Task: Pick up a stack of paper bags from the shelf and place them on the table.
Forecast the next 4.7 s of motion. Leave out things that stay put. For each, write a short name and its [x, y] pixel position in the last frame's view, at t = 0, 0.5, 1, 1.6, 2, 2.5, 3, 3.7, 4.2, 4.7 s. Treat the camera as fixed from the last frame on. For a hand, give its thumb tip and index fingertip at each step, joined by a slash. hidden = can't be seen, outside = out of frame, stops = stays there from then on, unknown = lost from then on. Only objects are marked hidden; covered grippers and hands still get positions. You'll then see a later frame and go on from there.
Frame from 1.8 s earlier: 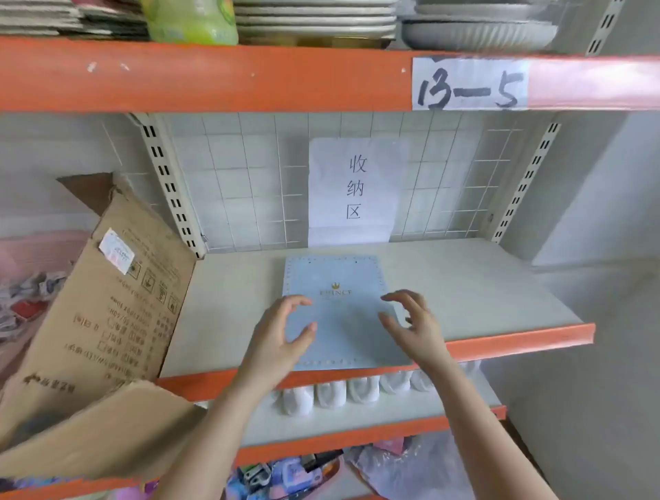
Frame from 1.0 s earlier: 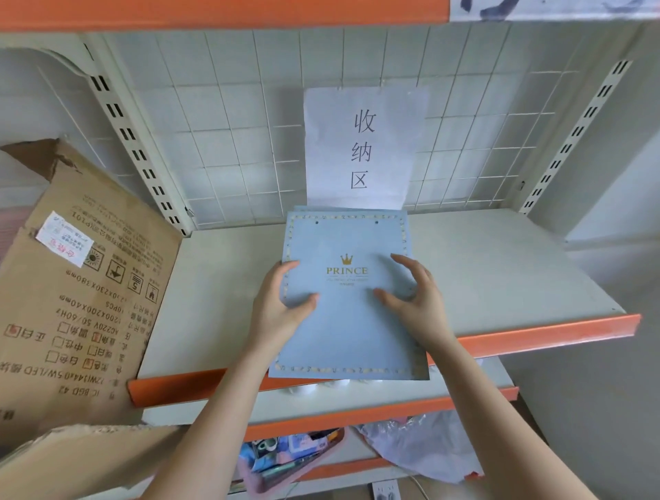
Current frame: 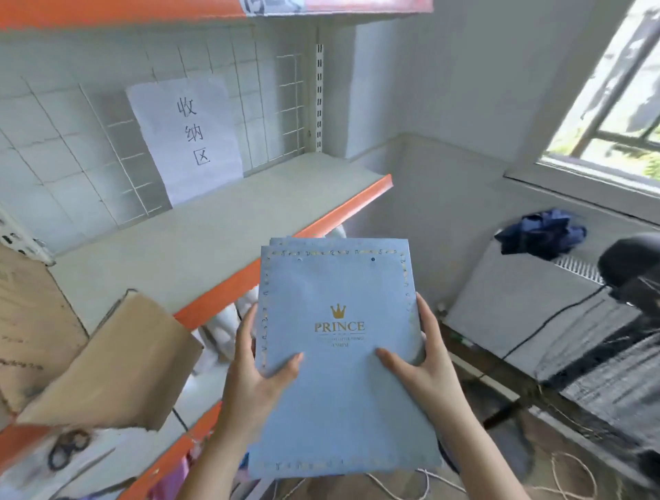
stack of light blue paper bags: [341, 354] outside outside hidden outside outside outside outside outside outside
left hand: [309, 354]/[264, 303] outside/[371, 488] outside outside outside outside outside outside outside outside
right hand: [375, 352]/[411, 293] outside unknown

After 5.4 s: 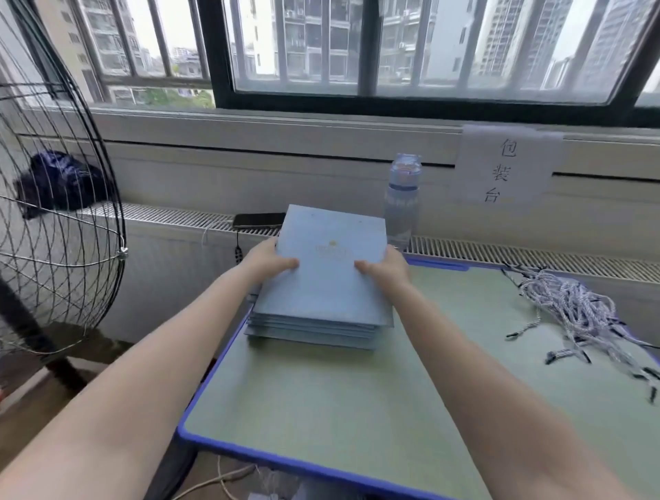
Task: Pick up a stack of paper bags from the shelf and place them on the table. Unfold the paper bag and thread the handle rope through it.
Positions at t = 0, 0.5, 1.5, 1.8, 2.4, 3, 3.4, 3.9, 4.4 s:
light blue paper bag: hidden [330, 241] [530, 319] [531, 321] [484, 306] [457, 316] [450, 316] [464, 318] [458, 314]
white braided handle rope with black tips: hidden hidden hidden hidden hidden [571, 356] [560, 356] [589, 338] [492, 304]
left hand: [298, 262]/[293, 248] [291, 236]/[287, 212] [536, 291]/[555, 258] [547, 427]/[535, 367] [494, 388]/[488, 340] [458, 370]/[459, 362] [445, 374]/[451, 345] [444, 358]/[459, 336] [446, 344]/[444, 299]
right hand: [354, 264]/[370, 252] [367, 236]/[380, 217] [639, 377]/[638, 358] [529, 372]/[535, 362] [513, 348]/[519, 322] [553, 358]/[541, 354] [548, 361]/[537, 355] [576, 339]/[569, 335] [461, 294]/[453, 283]

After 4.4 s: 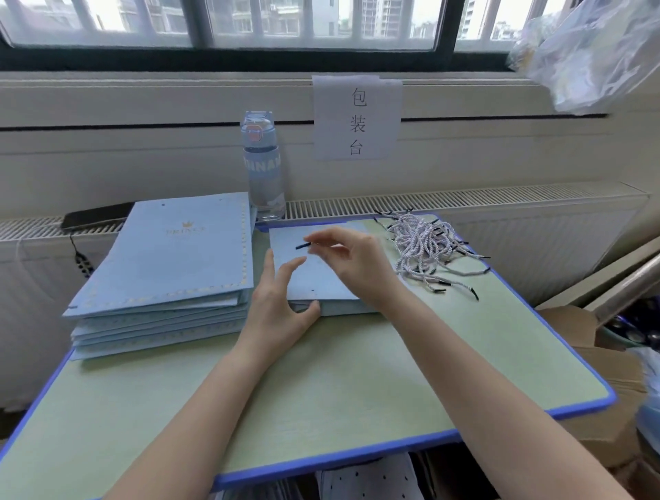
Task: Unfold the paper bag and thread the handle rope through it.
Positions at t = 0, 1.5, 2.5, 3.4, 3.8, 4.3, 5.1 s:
light blue paper bag: [322, 268] [333, 265] [336, 266] [336, 264] [334, 264] [331, 260] [325, 256]
white braided handle rope with black tips: [345, 250] [369, 285] [373, 277] [380, 267] [371, 276] [362, 245] [372, 257]
left hand: [316, 302]/[307, 257] [307, 283]/[309, 282] [310, 276]/[311, 277] [310, 280]/[312, 281] [305, 281]/[308, 281] [301, 292]/[302, 292] [349, 279]/[344, 282]
right hand: [316, 248]/[307, 238] [324, 273]/[314, 274] [325, 298]/[322, 309] [410, 263]/[399, 250] [399, 274]/[396, 276] [413, 222]/[384, 211] [378, 258]/[375, 252]

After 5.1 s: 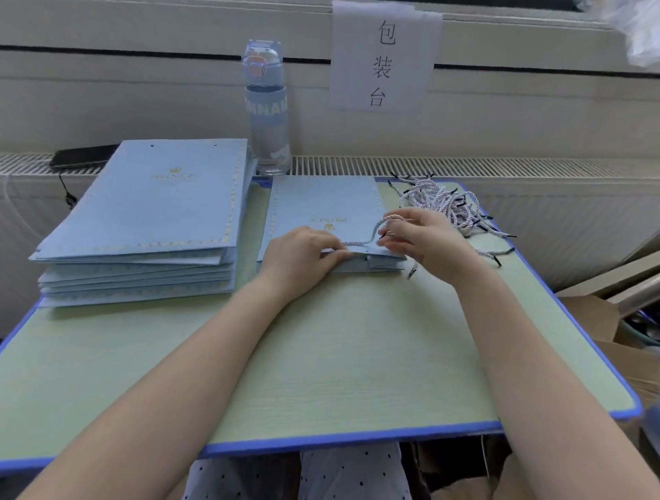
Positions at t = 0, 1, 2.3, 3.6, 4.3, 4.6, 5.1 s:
light blue paper bag: [326, 219] [335, 224] [314, 214] [327, 208] [295, 110] [299, 50] [297, 98]
white braided handle rope with black tips: [379, 224] [379, 227] [354, 206] [370, 190] hidden hidden hidden
left hand: [351, 246]/[345, 250] [352, 254]/[347, 259] [340, 227]/[337, 228] [358, 239]/[348, 217] [280, 23]/[285, 14] outside [244, 92]/[225, 105]
right hand: [387, 226]/[384, 218] [373, 249]/[370, 243] [361, 236]/[365, 239] [394, 224]/[391, 210] [386, 188]/[420, 144] [380, 154]/[450, 122] [269, 218]/[303, 128]

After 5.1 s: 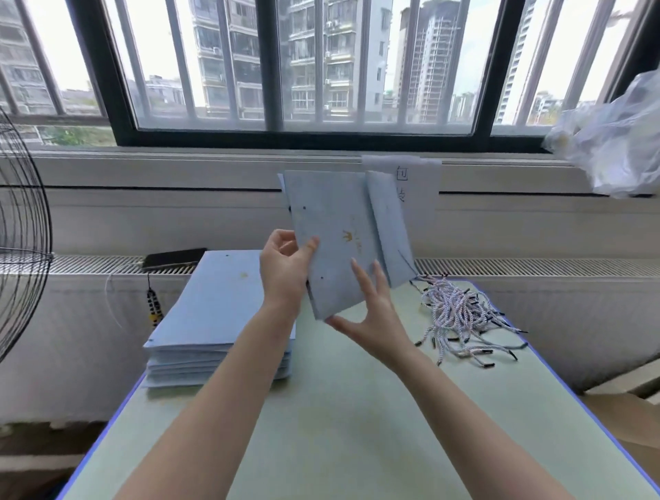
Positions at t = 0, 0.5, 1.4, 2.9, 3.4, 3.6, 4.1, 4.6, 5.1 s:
light blue paper bag: [349, 239] [363, 280] [371, 322] [369, 323] [370, 332] stops
white braided handle rope with black tips: hidden hidden hidden [453, 355] [430, 343] [411, 345] [421, 350] stops
left hand: [315, 236]/[302, 245] [359, 303]/[345, 309] [352, 344]/[325, 321] [326, 342]/[327, 334] [351, 366]/[351, 366] [350, 371]/[352, 367] [352, 370]/[354, 362] [351, 356]/[350, 354] [347, 354]/[350, 353]
right hand: [325, 319]/[351, 256] [368, 352]/[372, 311] [432, 356]/[413, 331] [434, 361]/[436, 356] [401, 342]/[392, 335] [364, 344]/[354, 344] [371, 352]/[359, 356] [371, 345]/[357, 348] [372, 359]/[352, 349]

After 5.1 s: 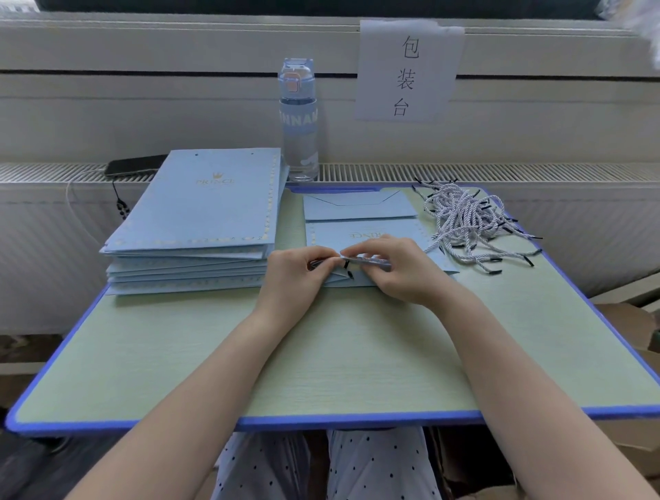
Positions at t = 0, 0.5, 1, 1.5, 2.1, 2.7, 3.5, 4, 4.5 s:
light blue paper bag: [367, 231] [366, 230] [365, 227] [360, 226] [360, 227] [359, 223] [353, 225] stops
white braided handle rope with black tips: [419, 253] [422, 246] [422, 239] [395, 241] [403, 244] [414, 218] [394, 227] [392, 225] [386, 229]
left hand: [337, 258]/[340, 257] [336, 252]/[339, 254] [334, 252]/[337, 253] [325, 248]/[326, 244] [322, 256]/[328, 252] [308, 244]/[313, 240] [376, 275]/[374, 229] [367, 264]/[372, 255] [372, 262]/[369, 267]
right hand: [364, 263]/[342, 252] [356, 265]/[344, 261] [348, 259]/[343, 265] [399, 260]/[392, 251] [358, 262]/[350, 237] [510, 180]/[488, 204] [409, 232]/[392, 220] [402, 239]/[393, 235] [411, 243]/[398, 226]

